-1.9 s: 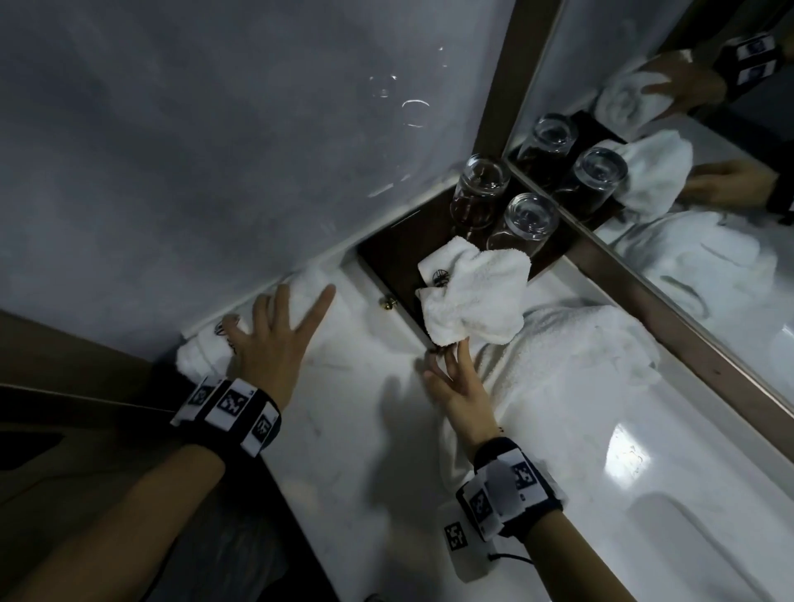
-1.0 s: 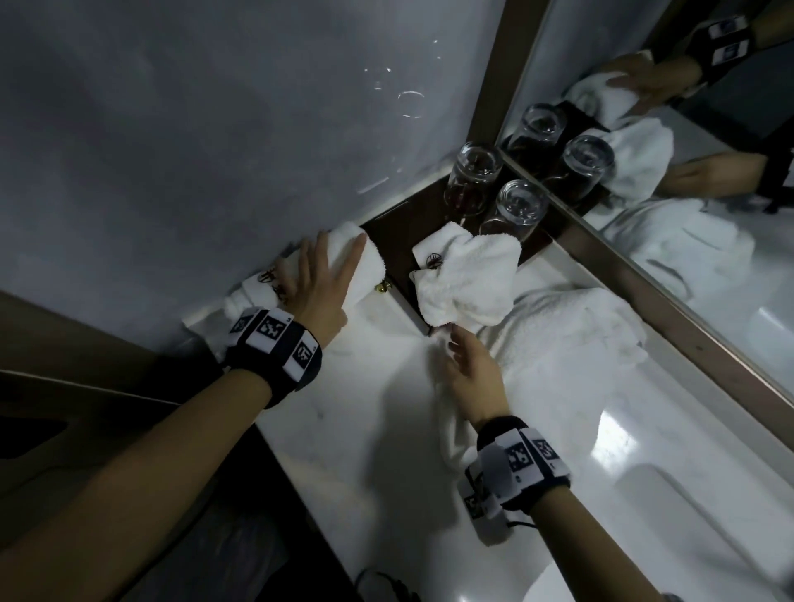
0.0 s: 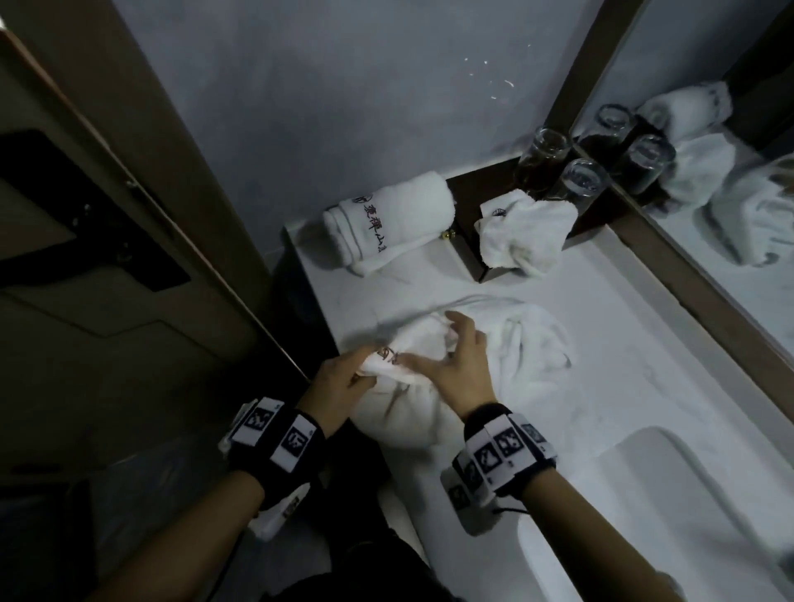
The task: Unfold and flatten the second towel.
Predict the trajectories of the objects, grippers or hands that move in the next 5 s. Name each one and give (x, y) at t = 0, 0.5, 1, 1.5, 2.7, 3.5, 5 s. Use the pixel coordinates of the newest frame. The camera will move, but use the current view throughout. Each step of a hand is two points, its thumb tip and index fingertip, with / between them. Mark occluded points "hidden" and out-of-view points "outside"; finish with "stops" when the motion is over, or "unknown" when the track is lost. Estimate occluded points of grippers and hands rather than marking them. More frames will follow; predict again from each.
white hand towel with red lettering: (465, 366) (410, 389) (437, 400) (484, 369) (442, 321) (442, 312) (437, 370)
left hand: (374, 377)/(384, 352) (429, 405)/(391, 347) (430, 424)/(435, 350) (420, 416)/(423, 364) (394, 288)/(342, 225) (381, 362)/(368, 351) (411, 479)/(413, 438)
right hand: (399, 357)/(440, 314) (407, 354)/(404, 346) (458, 379)/(451, 367) (505, 323)/(480, 333) (493, 273)/(551, 235) (504, 335)/(506, 346) (475, 459)/(476, 466)

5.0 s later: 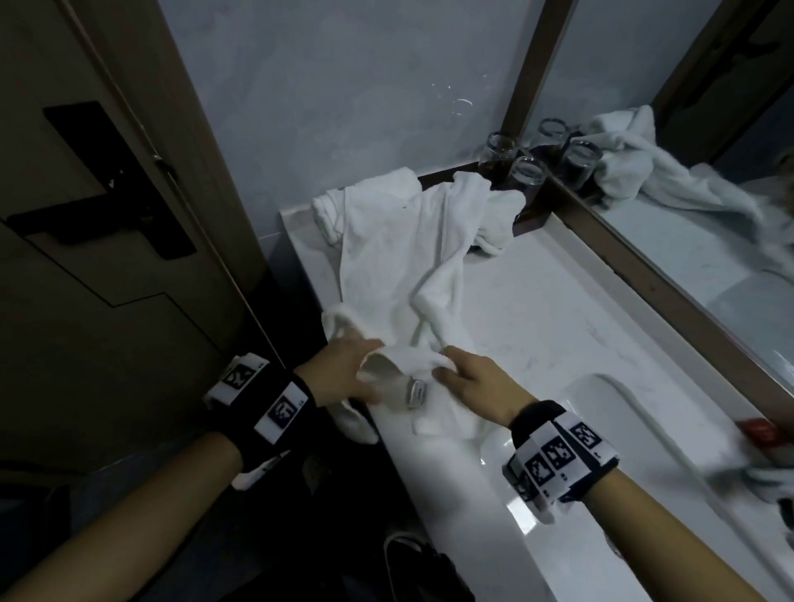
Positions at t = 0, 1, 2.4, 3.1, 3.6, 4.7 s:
white hand towel with red lettering: (403, 298) (395, 342) (411, 317) (423, 319) (414, 336) (401, 288)
left hand: (383, 391)/(386, 363) (397, 292)/(395, 298) (390, 286)/(393, 271) (377, 289)/(381, 279) (357, 295)/(380, 280) (352, 205)/(348, 189)
right hand: (435, 368)/(437, 377) (430, 321)/(412, 315) (414, 225)/(443, 236) (519, 210)/(509, 193) (354, 250)/(350, 244) (378, 225)/(398, 211)

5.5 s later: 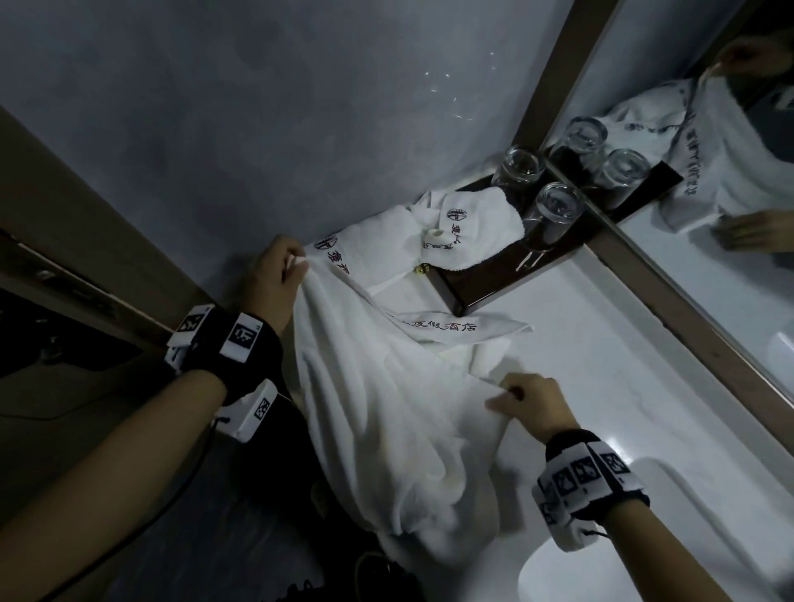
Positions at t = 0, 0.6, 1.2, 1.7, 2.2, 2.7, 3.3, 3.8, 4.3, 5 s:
white hand towel with red lettering: (397, 403) (396, 393) (404, 350) (407, 351) (407, 362) (427, 440) (441, 450) (443, 436) (444, 437) (449, 433)
left hand: (302, 261)/(300, 260) (285, 286)/(289, 281) (297, 274)/(287, 254) (314, 479)/(314, 423) (330, 490)/(327, 458) (292, 540)/(293, 495) (332, 403)/(341, 385) (362, 337)/(360, 320) (343, 347)/(352, 332) (346, 331)/(347, 325)
right hand: (487, 403)/(502, 406) (487, 319)/(491, 318) (529, 277)/(554, 255) (455, 432)/(478, 447) (466, 458)/(459, 447) (576, 516)/(577, 513) (546, 404)/(557, 392) (529, 348)/(534, 342) (544, 328)/(540, 329) (556, 325)/(546, 316)

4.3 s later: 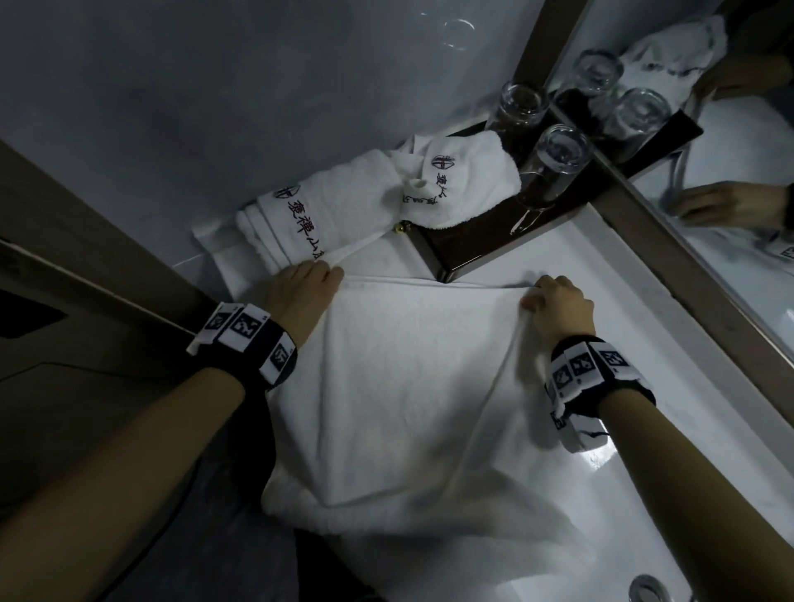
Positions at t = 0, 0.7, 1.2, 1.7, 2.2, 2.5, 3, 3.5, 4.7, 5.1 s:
white hand towel with red lettering: (422, 416) (426, 412) (419, 418) (421, 429) (433, 441) (433, 437) (427, 477) (430, 462) (410, 424) (415, 423)
left hand: (308, 315)/(319, 298) (311, 297)/(315, 290) (348, 404)/(366, 357) (429, 511)/(427, 447) (402, 501)/(376, 440) (291, 515)/(280, 483) (236, 556)/(244, 558) (268, 563)/(255, 528) (275, 296)/(275, 292) (295, 305)/(287, 299)
right hand: (538, 297)/(534, 298) (552, 293)/(541, 283) (542, 376)/(564, 373) (553, 493)/(580, 537) (582, 516)/(599, 534) (559, 537)/(601, 568) (595, 553)/(627, 589) (575, 562)/(592, 534) (518, 305)/(522, 299) (509, 317)/(525, 304)

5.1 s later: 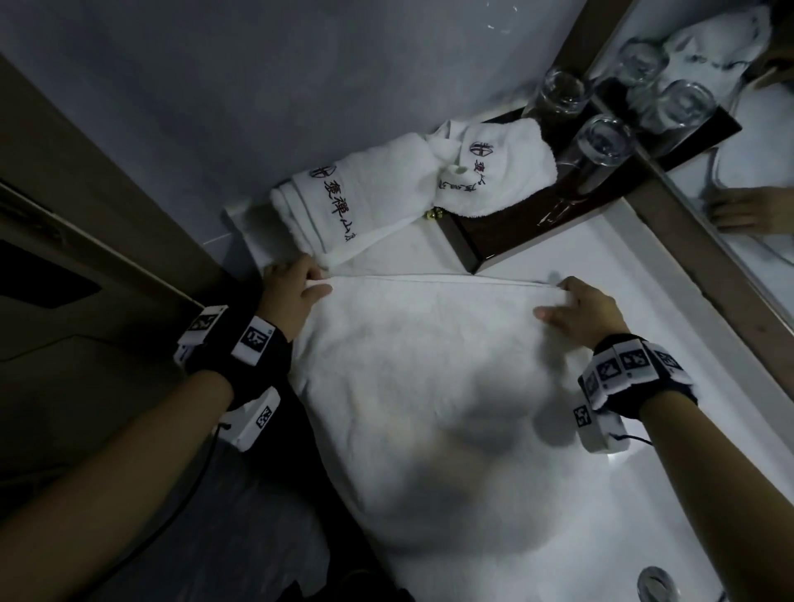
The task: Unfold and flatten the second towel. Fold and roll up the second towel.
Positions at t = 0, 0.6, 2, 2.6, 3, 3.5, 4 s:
white hand towel with red lettering: (440, 410) (443, 380) (453, 399) (479, 521) (472, 466) (463, 438) (451, 398)
left hand: (326, 288)/(317, 282) (301, 252)/(327, 233) (371, 510)/(396, 463) (310, 593)/outside (371, 463)/(384, 425) (328, 410)/(330, 374) (315, 337)/(306, 335)
right hand: (537, 309)/(553, 297) (580, 263)/(587, 252) (604, 522)/(546, 457) (648, 554)/(676, 580) (637, 489)/(602, 482) (637, 435)/(622, 436) (591, 346)/(603, 330)

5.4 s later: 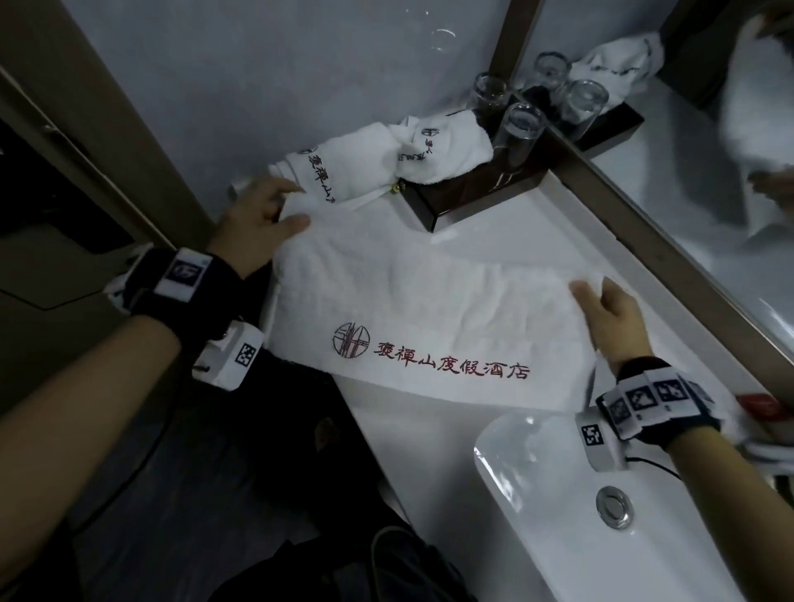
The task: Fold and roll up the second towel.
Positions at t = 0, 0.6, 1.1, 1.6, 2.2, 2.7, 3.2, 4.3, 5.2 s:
white hand towel with red lettering: (428, 317) (425, 312) (426, 320) (428, 316) (428, 311) (430, 312) (428, 314) (437, 313) (402, 321)
left hand: (307, 217)/(301, 191) (409, 328)/(403, 281) (367, 287)/(339, 244) (339, 248)/(335, 255) (338, 233)/(340, 233) (327, 239)/(333, 236) (324, 290)/(309, 283) (370, 341)/(359, 287) (327, 313)/(347, 278)
right hand: (573, 284)/(576, 308) (427, 337)/(434, 297) (501, 321)/(536, 293) (542, 287)/(561, 319) (545, 285)/(553, 305) (537, 317)/(554, 332) (538, 338)/(553, 352) (386, 291)/(385, 288) (493, 365)/(504, 374)

